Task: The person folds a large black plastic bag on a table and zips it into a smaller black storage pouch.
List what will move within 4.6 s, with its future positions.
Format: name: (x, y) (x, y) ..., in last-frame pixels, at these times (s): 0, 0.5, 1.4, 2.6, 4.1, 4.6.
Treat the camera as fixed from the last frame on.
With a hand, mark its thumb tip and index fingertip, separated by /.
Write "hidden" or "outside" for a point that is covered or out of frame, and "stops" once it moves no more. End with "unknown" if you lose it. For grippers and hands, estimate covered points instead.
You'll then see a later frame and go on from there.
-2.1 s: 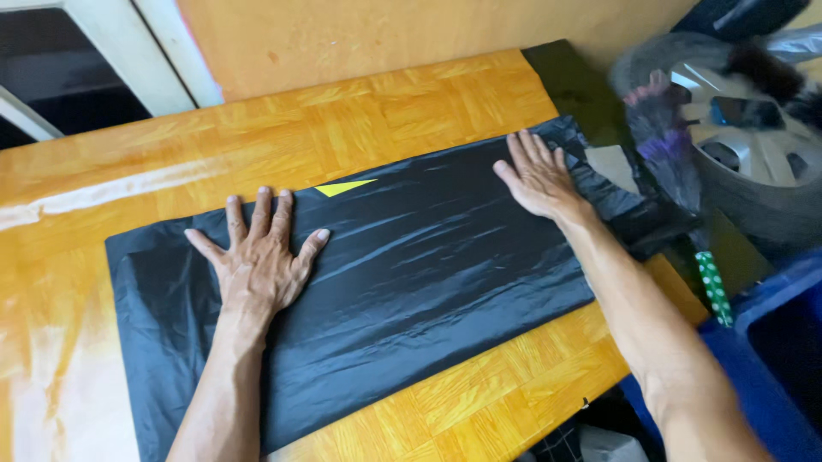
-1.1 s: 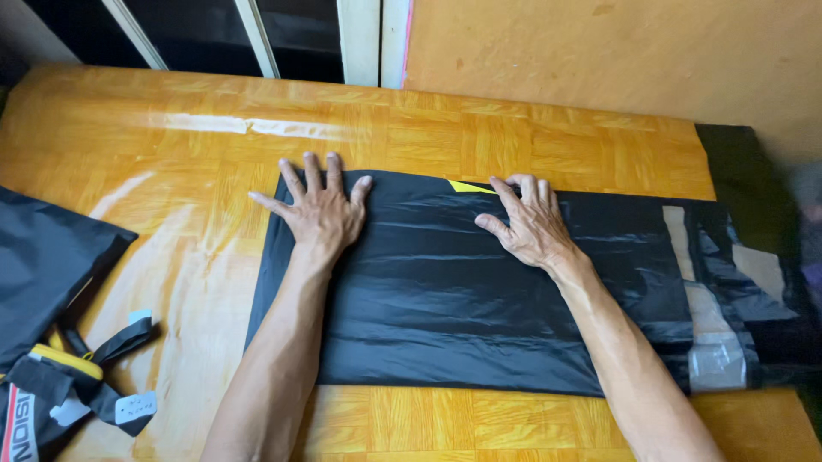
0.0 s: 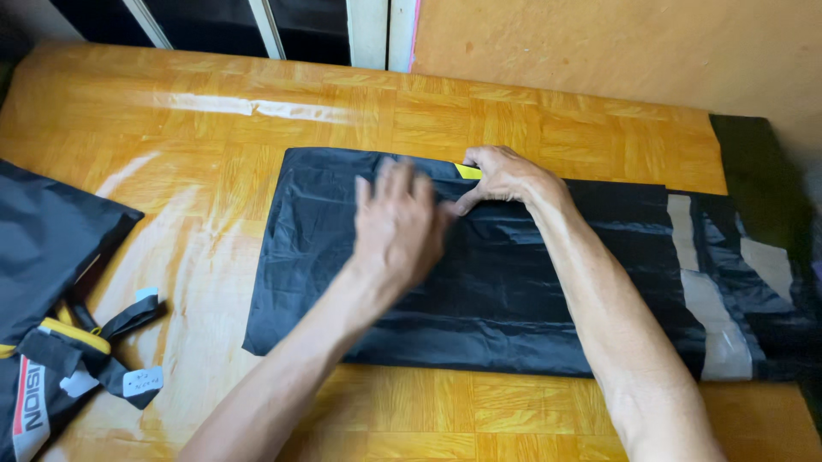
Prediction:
large black plastic bag: (501, 269) (507, 268) (516, 310) (490, 321) (538, 322) (535, 316)
left hand: (454, 220)/(423, 184) (489, 313)/(463, 259) (435, 371)/(458, 338) (285, 338)/(268, 302) (441, 333)/(467, 307) (432, 328)/(464, 313)
right hand: (458, 212)/(468, 176) (474, 198)/(470, 175) (484, 327)/(477, 335) (472, 346)/(463, 334) (511, 393)/(532, 367) (598, 344)/(593, 316)

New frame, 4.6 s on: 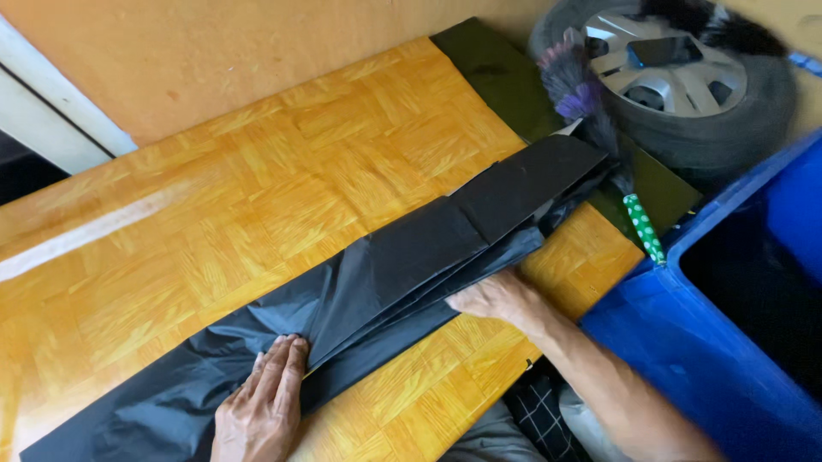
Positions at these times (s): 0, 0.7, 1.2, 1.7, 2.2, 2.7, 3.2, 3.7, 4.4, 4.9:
large black plastic bag: (366, 295) (359, 299) (347, 311) (349, 315) (356, 311) (363, 306) (345, 318) (345, 325) (342, 324) (332, 325)
left hand: (279, 373)/(298, 340) (294, 375)/(308, 342) (304, 377)/(309, 345) (296, 394)/(304, 328) (308, 388)/(313, 338) (307, 386)/(316, 354) (302, 392)/(307, 376) (268, 387)/(247, 357) (258, 391)/(220, 331) (255, 418)/(211, 337)
right hand: (434, 278)/(416, 259) (564, 191)/(529, 196) (510, 195)/(541, 160) (350, 313)/(345, 253) (416, 259)/(425, 204) (298, 332)/(288, 284) (310, 350)/(287, 298) (313, 374)/(287, 303) stops

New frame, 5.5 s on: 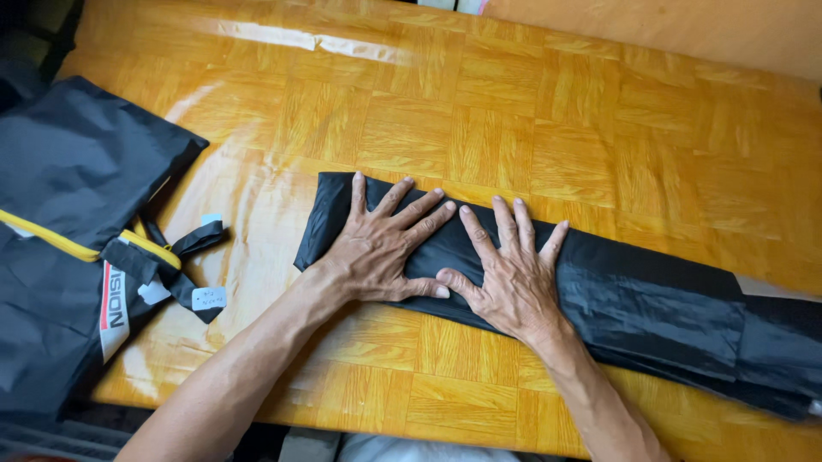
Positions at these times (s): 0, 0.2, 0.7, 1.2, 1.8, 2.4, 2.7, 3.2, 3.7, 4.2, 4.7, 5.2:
large black plastic bag: (559, 285) (562, 284) (551, 280) (558, 285) (561, 285) (574, 283) (579, 285) (588, 287) (574, 282) (560, 269) (543, 265) (558, 269)
left hand: (446, 293)/(455, 204) (418, 269)/(426, 190) (375, 202)/(379, 160) (338, 164)/(325, 155) (336, 172)/(322, 158) (443, 333)/(469, 225) (442, 325)/(470, 231) (434, 312)/(462, 230) (409, 303)/(440, 226) (384, 287)/(409, 211) (386, 257)/(395, 195) (378, 260)/(393, 197)
right hand: (441, 273)/(462, 207) (438, 281)/(463, 206) (429, 305)/(449, 215) (429, 304)/(450, 216) (429, 303)/(451, 214) (434, 306)/(456, 214) (452, 324)/(464, 221) (486, 314)/(516, 226) (556, 281)/(596, 228) (576, 278)/(635, 222) (579, 281)/(629, 226) (363, 243)/(390, 177)

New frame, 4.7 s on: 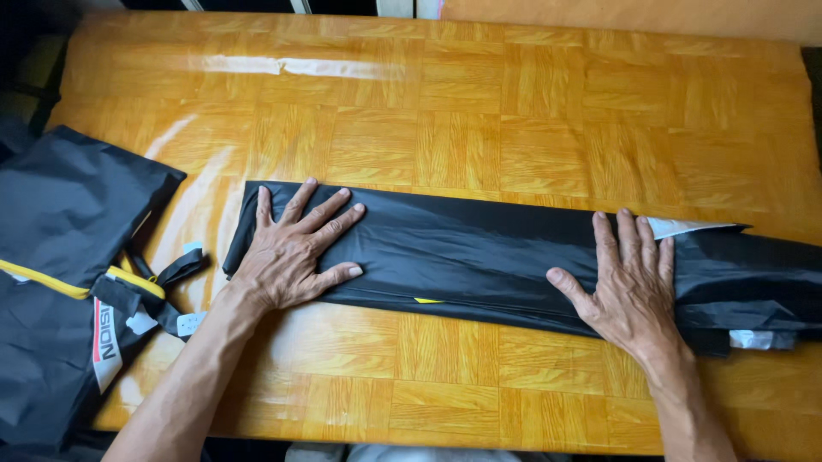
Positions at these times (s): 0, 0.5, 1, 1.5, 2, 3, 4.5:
large black plastic bag: (514, 263) (531, 265) (523, 263) (531, 268) (526, 263) (512, 261) (514, 254)
left hand: (358, 268)/(362, 207) (352, 271)/(361, 208) (358, 266)/(353, 197) (331, 232)/(311, 186) (339, 244)/(312, 186) (642, 279)/(648, 219) (666, 326)/(717, 267)
right hand: (553, 276)/(600, 216) (332, 257)/(356, 190) (540, 263)/(594, 211) (551, 270)/(600, 214) (351, 273)/(368, 200) (587, 268)/(623, 222) outside

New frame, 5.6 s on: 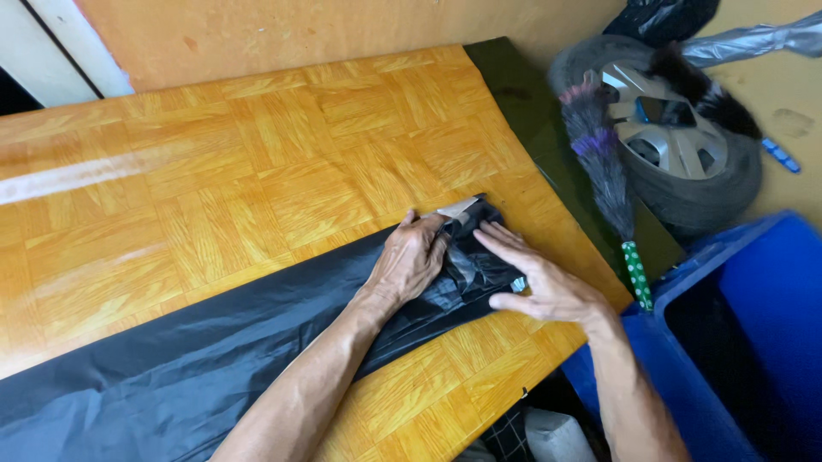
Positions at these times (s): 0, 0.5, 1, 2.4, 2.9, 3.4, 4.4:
large black plastic bag: (276, 340) (282, 337) (316, 312) (267, 350) (265, 344) (258, 355) (202, 377)
left hand: (459, 234)/(459, 228) (439, 222)/(445, 196) (434, 248)/(440, 225) (441, 288)/(430, 238) (445, 286)/(436, 241) (440, 287)/(432, 244) (391, 249)/(399, 221)
right hand: (499, 298)/(474, 234) (438, 247)/(446, 209) (437, 253)/(440, 213) (439, 251)/(445, 204) (456, 246)/(485, 194) (479, 257)/(492, 250) (448, 296)/(446, 275)

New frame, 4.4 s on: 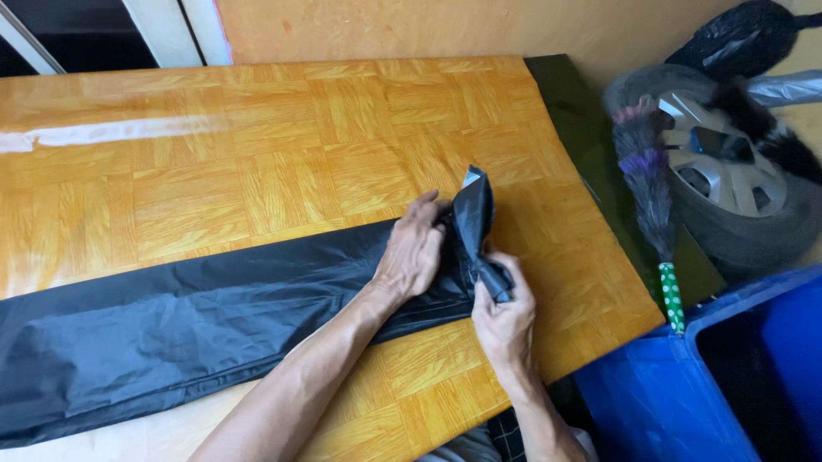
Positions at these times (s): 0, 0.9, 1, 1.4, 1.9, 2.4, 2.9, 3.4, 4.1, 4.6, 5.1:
large black plastic bag: (257, 308) (233, 314) (247, 315) (249, 323) (243, 329) (273, 318) (263, 318) (288, 293) (286, 293) (292, 289) (297, 292)
left hand: (437, 225)/(447, 203) (435, 207)/(410, 180) (424, 202)/(401, 180) (416, 346)/(413, 302) (404, 348)/(398, 339) (404, 339)/(376, 317) (399, 298)/(388, 243) (414, 286)/(403, 234) (413, 296)/(403, 236) (407, 305)/(394, 231) (417, 315)/(389, 253)
right hand: (483, 278)/(484, 257) (436, 223)/(432, 197) (435, 227)/(430, 200) (432, 227)/(430, 197) (386, 249)/(404, 210) (379, 254)/(402, 212) (393, 248)/(412, 207) (409, 243)/(428, 204) (426, 229)/(452, 202) (404, 242)/(424, 202) (396, 243)/(410, 207)

